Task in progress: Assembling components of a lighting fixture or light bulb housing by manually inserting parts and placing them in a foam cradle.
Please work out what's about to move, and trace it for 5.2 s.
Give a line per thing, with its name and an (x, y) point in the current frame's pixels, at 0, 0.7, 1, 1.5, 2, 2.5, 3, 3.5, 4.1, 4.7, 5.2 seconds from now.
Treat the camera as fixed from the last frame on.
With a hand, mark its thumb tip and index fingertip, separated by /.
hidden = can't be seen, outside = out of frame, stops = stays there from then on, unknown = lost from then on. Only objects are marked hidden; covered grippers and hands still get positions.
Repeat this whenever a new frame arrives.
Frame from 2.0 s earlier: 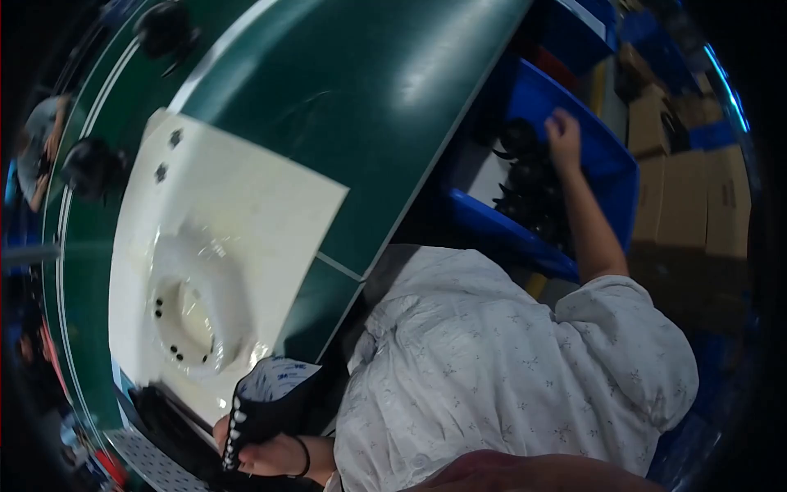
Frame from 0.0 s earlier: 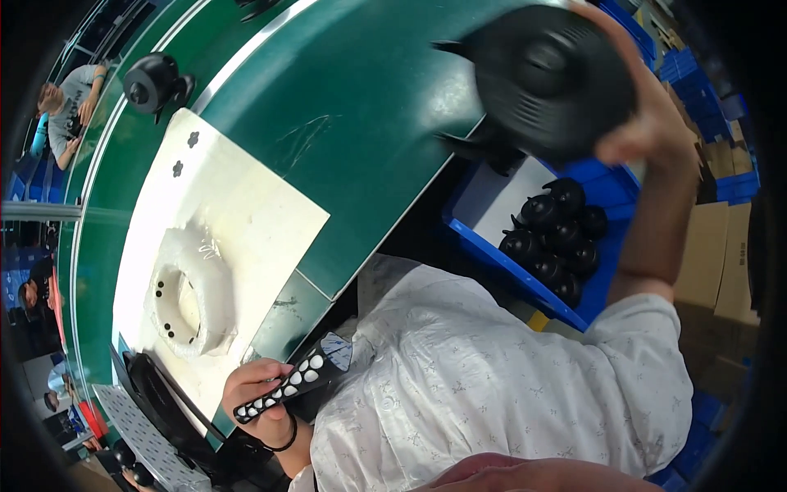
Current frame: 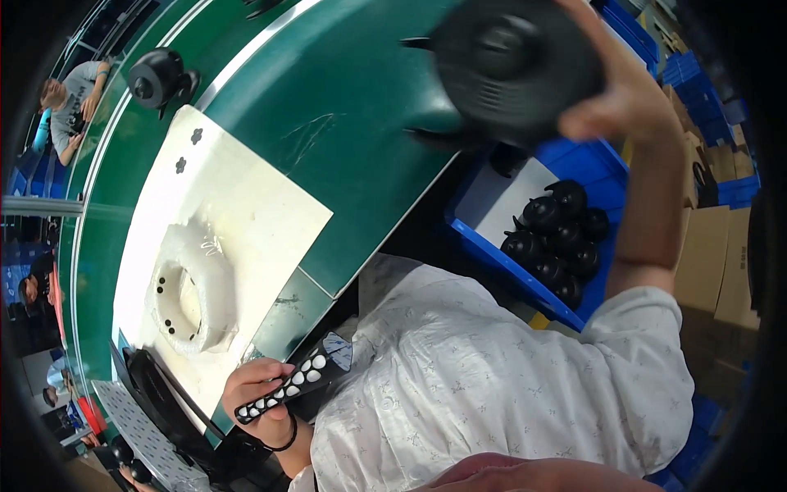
black sheet of adhesive pads: (301, 383) (321, 335) (320, 329) (335, 317) (326, 320) (322, 327) (328, 325) (333, 320) (333, 315) (322, 328) (329, 329)
black lamp housing with crescent base: (514, 68) (301, 63) stops
black lamp housing with crescent base: (508, 159) (508, 159) (507, 158) (602, 131) outside stops
black lamp housing with crescent base: (541, 214) (541, 214) (541, 214) (541, 214) (541, 214) (541, 214) (541, 214) (523, 207) (606, 132) outside outside
left hand: (284, 418)/(272, 383) (319, 338)/(299, 339) (316, 333)/(298, 335) (337, 330)/(310, 323) (322, 329)/(296, 325) (292, 328)/(269, 311) (304, 323)/(278, 307) (321, 323)/(296, 316) (339, 324)/(311, 319) (319, 335)/(293, 331) (307, 331)/(281, 312)
right hand: (589, 156)/(546, 6) (506, 149)/(539, 146) (504, 155)/(520, 160) (633, 177)/(607, 130) outside (549, 217)/(577, 217) (544, 209)/(566, 189) (523, 205)/(546, 202) (630, 156)/(619, 95) (539, 71)/(545, 58) (512, 263)/(529, 229)

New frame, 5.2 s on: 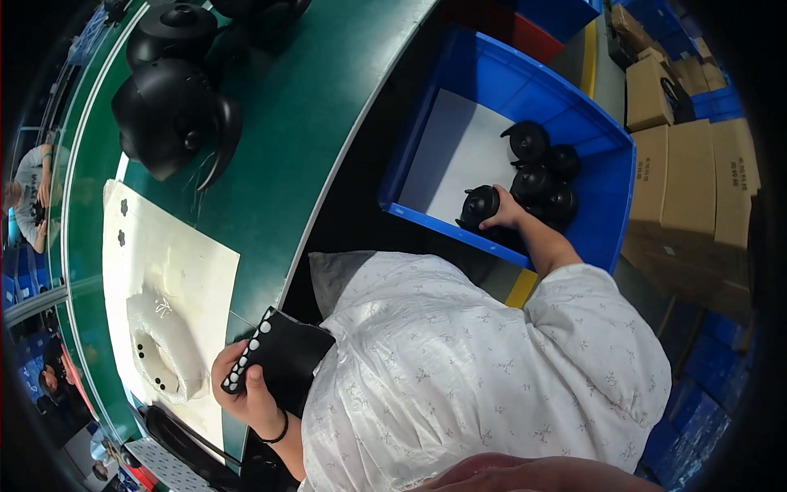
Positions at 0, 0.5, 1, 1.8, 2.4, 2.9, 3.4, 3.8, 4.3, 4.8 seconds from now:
black sheet of adhesive pads: (283, 357) (294, 382) (208, 414) (214, 423) (212, 421) (221, 408) (214, 439) (217, 409) stops
black lamp housing with crescent base: (481, 207) (495, 148) (139, 381) (145, 364) stops
left hand: (259, 368)/(239, 349) (297, 396)/(277, 382) (188, 411)/(170, 407) (222, 437)/(214, 430) (221, 414)/(210, 420) (219, 411)/(210, 417) (223, 411)/(206, 416) (204, 399)/(191, 403) (198, 392)/(183, 395) (193, 389)/(178, 397)
right hand: (482, 225)/(494, 184) (580, 185)/(497, 68) (143, 383)/(107, 342) (213, 406)/(154, 401) (185, 408)/(175, 401) (182, 404)/(164, 424) (206, 428)/(183, 469) (146, 390)/(93, 423) (160, 418)/(149, 446) (158, 377)/(99, 360)

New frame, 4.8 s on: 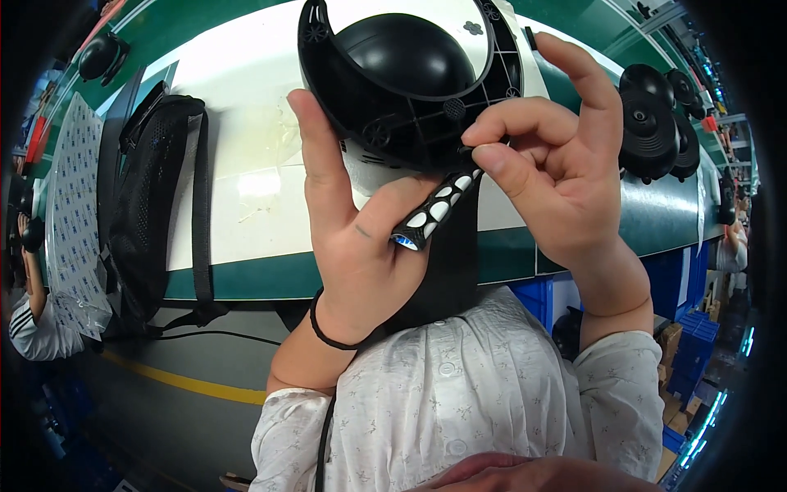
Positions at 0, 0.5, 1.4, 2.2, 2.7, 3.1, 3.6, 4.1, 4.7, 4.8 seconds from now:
black sheet of adhesive pads: (443, 252) (444, 253) (454, 241) (445, 251) (442, 253) (437, 254) (435, 257) (427, 296) (444, 254) (443, 253)
left hand: (417, 196)/(433, 183) (413, 195)/(428, 179) (440, 203)/(423, 193) (444, 215)/(420, 192) (435, 209)/(405, 203) (440, 212)/(412, 195) (445, 209)/(419, 187) (439, 200)/(423, 186) (453, 201)/(424, 201) (453, 201)/(424, 201)
right hand: (492, 151)/(540, 42) (511, 195)/(534, 110) (523, 149)/(510, 107) (505, 204)/(511, 176) (503, 199)/(530, 191) (496, 200)/(546, 173) (451, 159)/outside (440, 209)/(367, 187) unknown

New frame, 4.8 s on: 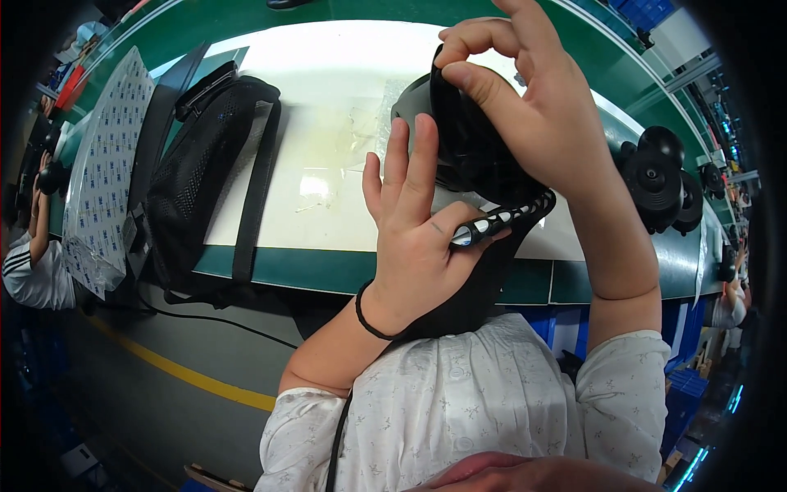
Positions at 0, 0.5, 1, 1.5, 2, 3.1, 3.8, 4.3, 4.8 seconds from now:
black sheet of adhesive pads: (482, 268) (489, 261) (486, 262) (484, 261) (410, 253) (408, 249) (410, 249) (401, 261) (436, 304)
black lamp housing with crescent base: (653, 187) (653, 187) (653, 187) (653, 187) (653, 187) (653, 187) (653, 187) (653, 187) (624, 206)
black lamp housing with crescent base: (467, 133) (467, 133) (467, 133) (470, 129) (564, 10) (601, 52) stops
black lamp housing with crescent base: (288, 2) (288, 2) (288, 2) (288, 2) (288, 2) outside outside (551, 3) (551, 3)
left hand: (496, 226)/(473, 222) (491, 229)/(471, 221) (485, 231)/(468, 220) (483, 228)/(466, 217) (401, 230)/(371, 228) (397, 236)/(366, 220) (400, 250)/(365, 234) (377, 250)/(353, 204) (432, 325)/(406, 293)
right hand: (483, 75)/outside (572, 91)/(560, 86) (559, 90)/(547, 88) (554, 84)/(531, 75) (537, 32)/(541, 33) outside (457, 20)/(464, 13) (601, 228)/(616, 208) (673, 196)/(660, 188)

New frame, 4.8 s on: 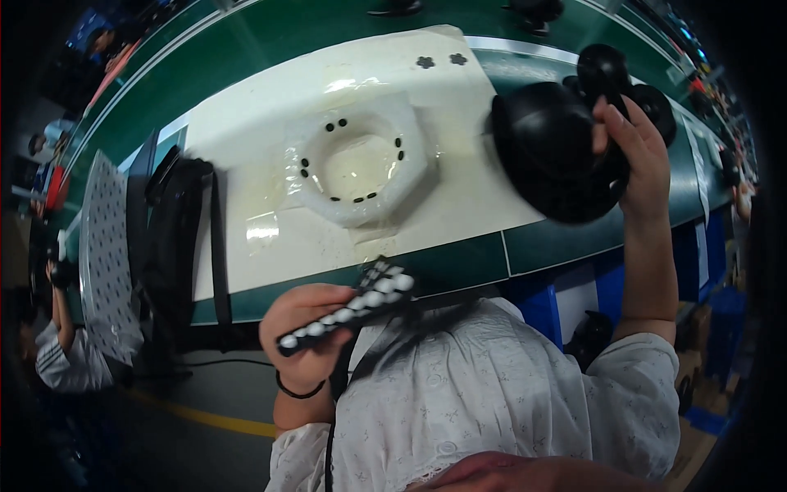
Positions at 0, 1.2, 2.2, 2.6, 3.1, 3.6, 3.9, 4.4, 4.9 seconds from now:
black sheet of adhesive pads: (363, 314) (397, 261) (384, 298) (385, 282) (387, 276) (394, 268) (397, 266) (400, 269) (402, 261)
black lamp housing with crescent base: (556, 150) (347, 140) stops
left hand: (358, 334)/(336, 309) (390, 263)/(369, 238) (384, 262)/(369, 249) (382, 260)/(370, 252) (379, 265)/(370, 252) (374, 228)/(374, 213) (374, 232)/(372, 214) (379, 222)/(369, 210) (375, 226)/(369, 214)
right hand: (612, 114)/(593, 112) (435, 255)/(423, 203) (399, 264)/(382, 257) (406, 269)/(394, 287) (383, 261)/(342, 229) (389, 156)/(328, 67) (400, 192)/(327, 150) (422, 193)/(373, 138) (446, 127)/(439, 114)

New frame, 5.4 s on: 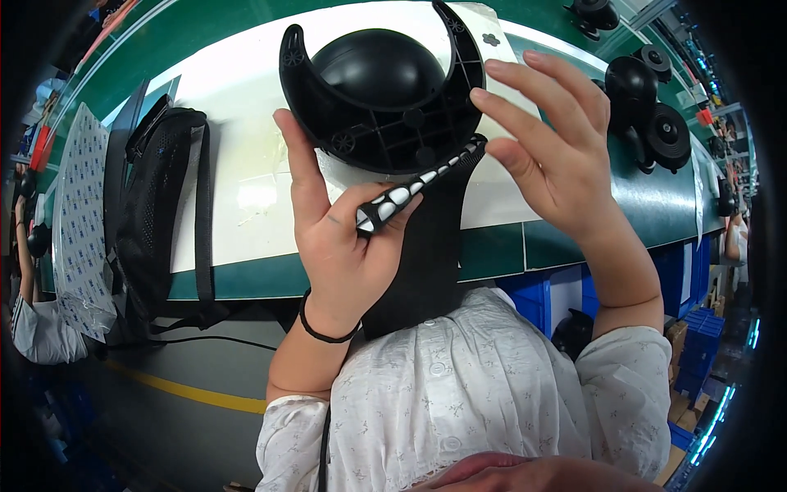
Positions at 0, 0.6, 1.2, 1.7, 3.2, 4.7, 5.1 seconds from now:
black sheet of adhesive pads: (425, 240) (419, 248) (411, 254) (402, 260) (420, 250) (422, 246) (418, 241)
left hand: (408, 194)/(393, 189) (409, 225)/(381, 209) unknown
right hand: (499, 138)/(498, 102) (481, 206)/(480, 164) (463, 199)/(454, 182) (432, 214)/(437, 156) (321, 72)/outside (486, 42)/(471, 25) (466, 34)/(440, 34)

